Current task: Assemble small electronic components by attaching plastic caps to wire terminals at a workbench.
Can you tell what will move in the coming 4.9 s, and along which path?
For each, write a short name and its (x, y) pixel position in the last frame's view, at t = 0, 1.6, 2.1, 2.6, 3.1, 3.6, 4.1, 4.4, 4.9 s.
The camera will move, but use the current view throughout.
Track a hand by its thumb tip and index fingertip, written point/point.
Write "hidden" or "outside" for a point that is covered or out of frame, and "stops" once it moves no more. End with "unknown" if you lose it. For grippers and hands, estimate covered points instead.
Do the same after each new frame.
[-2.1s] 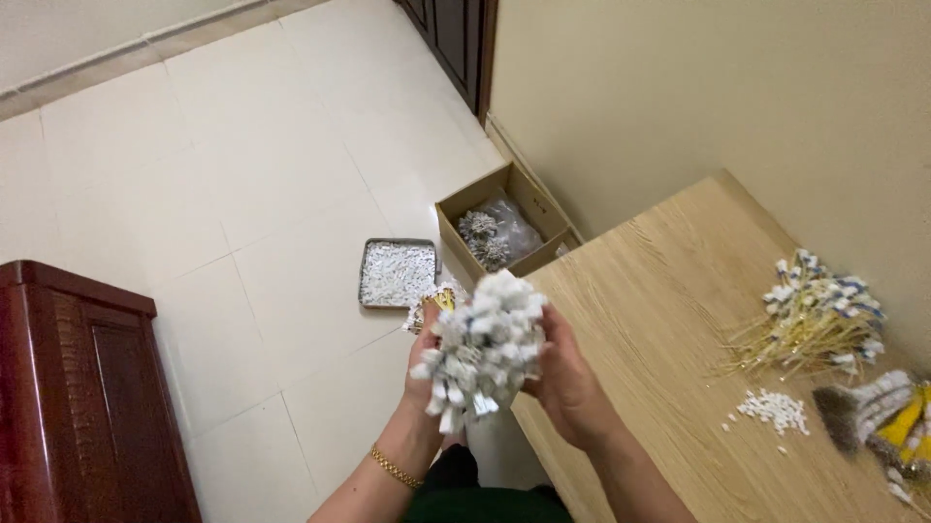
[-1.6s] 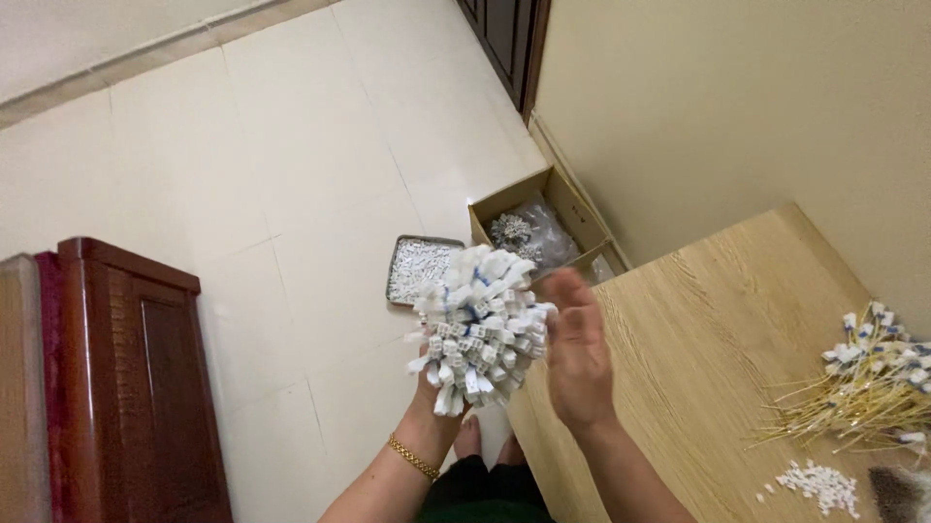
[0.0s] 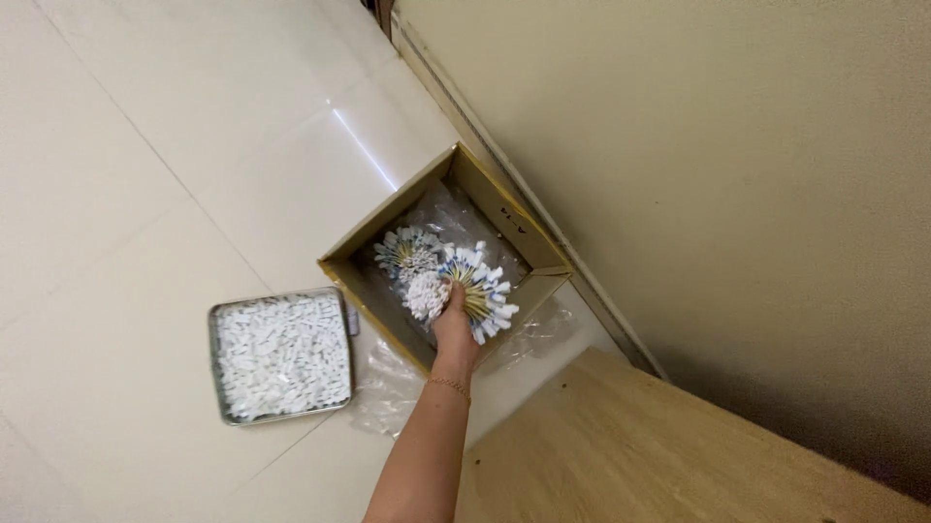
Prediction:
tied yellow wire bundle with white connectors: (463, 291) (488, 264) (488, 264) (488, 264) (483, 240) (486, 245) (473, 268) stops
tied yellow wire bundle with white connectors: (407, 251) (407, 251) (407, 251) (407, 251) (407, 251) (407, 251) (439, 215) (464, 208) (492, 202)
tied yellow wire bundle with white connectors: hidden (452, 286) (452, 286) (452, 286) (452, 286) (444, 263) (413, 284) stops
open cardboard box: (445, 259) (467, 240) (473, 264) (475, 251) (466, 227) (468, 235) (464, 237) (469, 242) (468, 243)
left hand: (458, 285)/(459, 281) (494, 393)/(461, 372) (479, 408)/(470, 409) (468, 385)/(468, 390) (480, 371)/(475, 382) (487, 380)/(475, 385) (482, 370)/(479, 375) (485, 376)/(469, 382) (486, 378)/(469, 381)

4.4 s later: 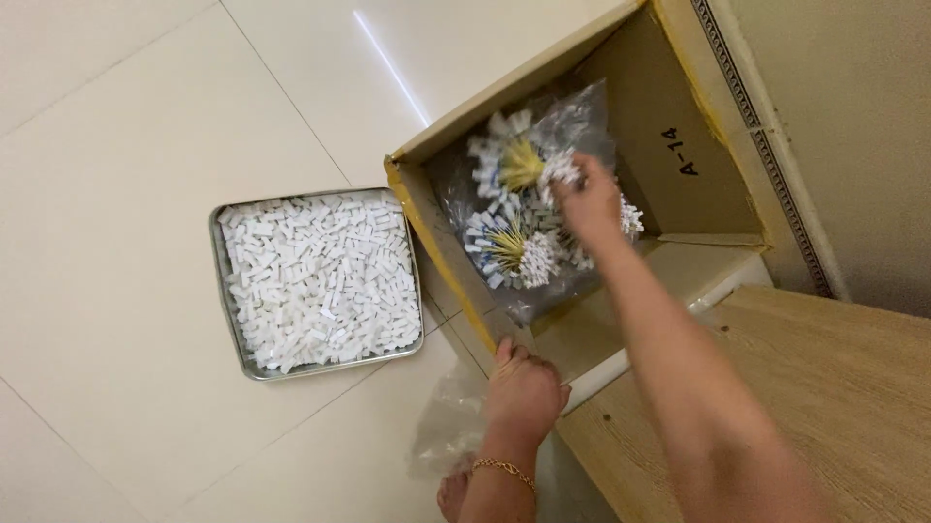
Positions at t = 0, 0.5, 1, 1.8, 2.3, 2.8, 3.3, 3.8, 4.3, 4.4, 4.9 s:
tied yellow wire bundle with white connectors: (524, 160) (605, 140) (534, 179) (534, 179) (534, 179) (534, 179) hidden hidden hidden hidden hidden
open cardboard box: (576, 200) (579, 200) (572, 192) (639, 301) stops
left hand: (564, 386)/(539, 394) (566, 389)/(540, 393) (566, 386)/(543, 386) (480, 443)/(480, 425) unknown
right hand: (561, 191)/(569, 162) (668, 154)/(662, 135) (610, 149)/(634, 108) (566, 268)/(545, 234) outside outside outside outside outside outside outside

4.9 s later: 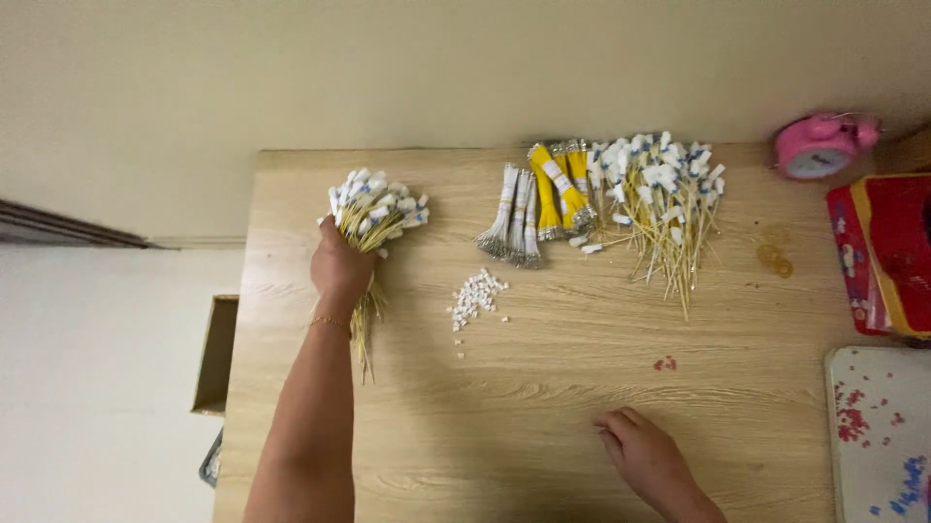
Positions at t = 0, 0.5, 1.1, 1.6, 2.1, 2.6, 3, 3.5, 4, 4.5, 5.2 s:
bunch of loose yellow wires with white connectors: (368, 232) (346, 380) (580, 420) (587, 370) (662, 326) (651, 345) (633, 342) stops
pile of small white plastic caps: (477, 296) (477, 296) (477, 296) (477, 296) (477, 296) (477, 296) (486, 276) (488, 279) (394, 309) (400, 314) (397, 304)
left hand: (378, 249)/(331, 218) (354, 409)/(304, 368) (560, 447)/(559, 392) (580, 407)/(567, 343) (633, 348)/(650, 292) (631, 387)/(628, 299) (479, 298)/(484, 289) (518, 293)/(513, 283) (462, 312)/(462, 305) (480, 318)/(478, 311) (434, 339)/(437, 325)
right hand: (603, 434)/(598, 419) (606, 446)/(601, 436) (699, 408)/(688, 374) (658, 385)/(667, 339) (770, 413)/(818, 378) (793, 427)/(804, 406) (700, 432)/(699, 416) (643, 440)/(639, 424) (564, 332)/(557, 313) (559, 338)/(555, 312) (564, 398)/(554, 376)

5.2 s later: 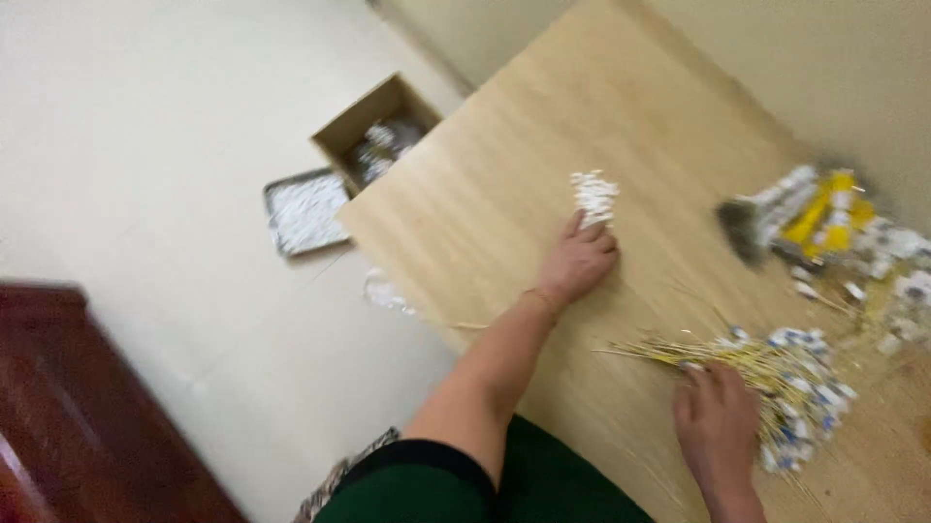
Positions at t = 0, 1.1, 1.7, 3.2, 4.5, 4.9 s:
bunch of loose yellow wires with white connectors: (756, 381) (742, 373) (731, 381) (836, 419) stops
single yellow wire with white connector: (471, 327) hidden (611, 358) (768, 434) (728, 416) (722, 414)
left hand: (604, 260)/(613, 253) (487, 348)/(497, 329) (598, 365)/(606, 351) (723, 412)/(715, 410) (735, 421)/(733, 425) (723, 413)/(728, 421)
right hand: (681, 387)/(690, 367) (720, 412)/(776, 389) (689, 391)/(741, 369) (859, 514)/(866, 486) (755, 449)/(750, 443) (750, 447)/(748, 441)

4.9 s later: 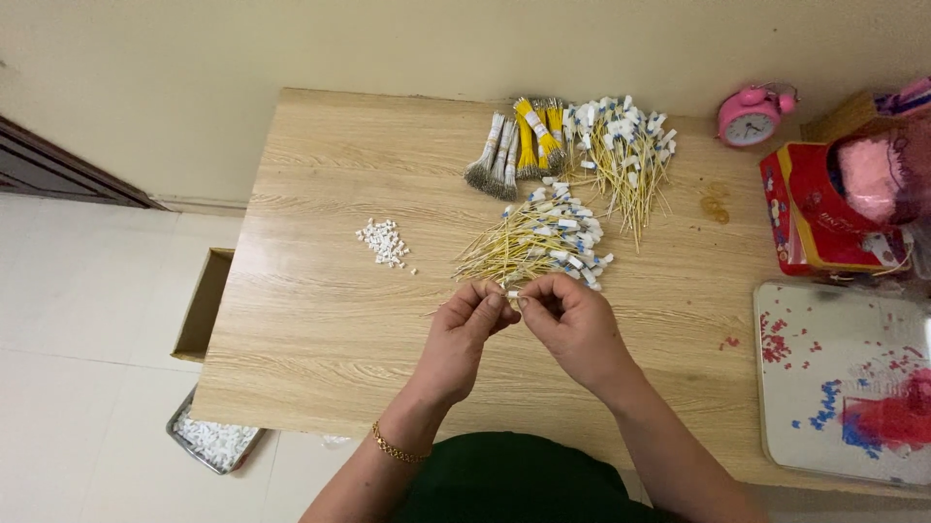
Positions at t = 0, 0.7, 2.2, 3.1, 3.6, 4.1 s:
small white plastic cap: hidden hidden (404, 269) (504, 298) stops
left hand: (495, 298)/(505, 300) (498, 301)/(502, 300) (420, 275)/(418, 271) (481, 295)/(487, 287) (484, 299)/(496, 295) (487, 300)/(500, 305)

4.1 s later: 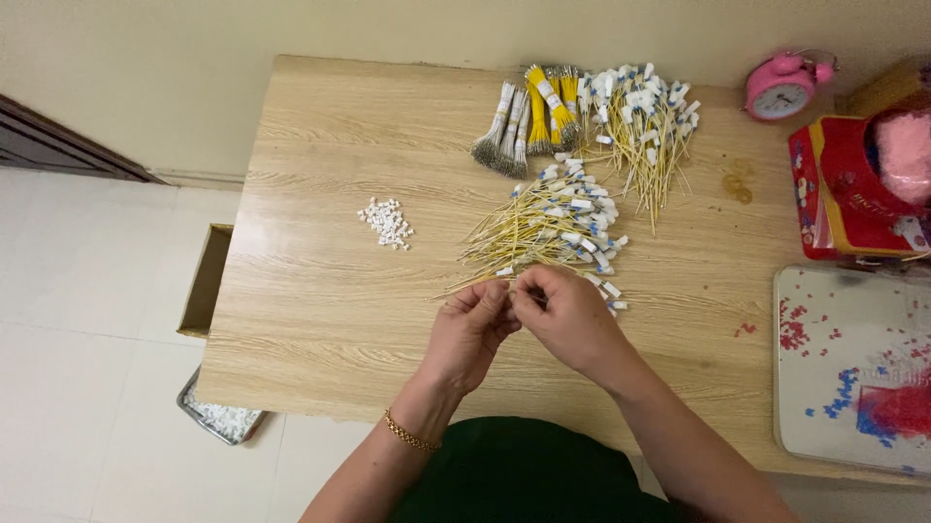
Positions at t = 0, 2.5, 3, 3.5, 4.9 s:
single yellow wire with white connector: (524, 295) hidden (541, 348) (530, 360) (530, 360)
single yellow wire with white connector: hidden hidden (544, 286) (541, 295) (528, 321)
small white plastic cap: (509, 292) hidden (493, 353) (484, 365) (484, 365)

